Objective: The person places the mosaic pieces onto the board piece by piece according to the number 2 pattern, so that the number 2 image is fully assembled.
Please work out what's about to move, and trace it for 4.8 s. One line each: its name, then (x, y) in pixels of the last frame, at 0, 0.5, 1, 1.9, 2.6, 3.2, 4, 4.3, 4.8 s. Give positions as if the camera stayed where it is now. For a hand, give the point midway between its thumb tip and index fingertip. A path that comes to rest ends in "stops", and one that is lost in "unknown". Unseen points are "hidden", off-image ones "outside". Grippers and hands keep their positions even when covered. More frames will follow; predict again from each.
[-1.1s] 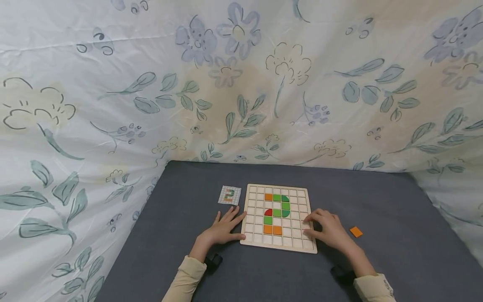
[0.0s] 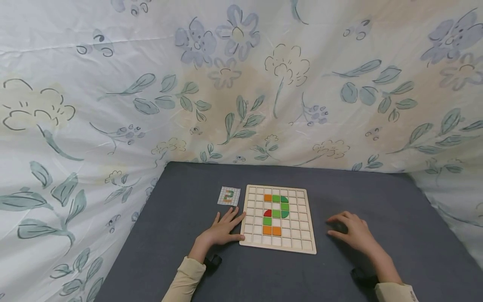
orange square mosaic tile: (355, 232) (355, 232) (355, 232) (356, 233) (352, 231) (340, 228) (323, 227) (318, 226) (308, 224)
right hand: (330, 228) (340, 230) (350, 234) (359, 236) (357, 236) (345, 233) (328, 230) (322, 229) (312, 228)

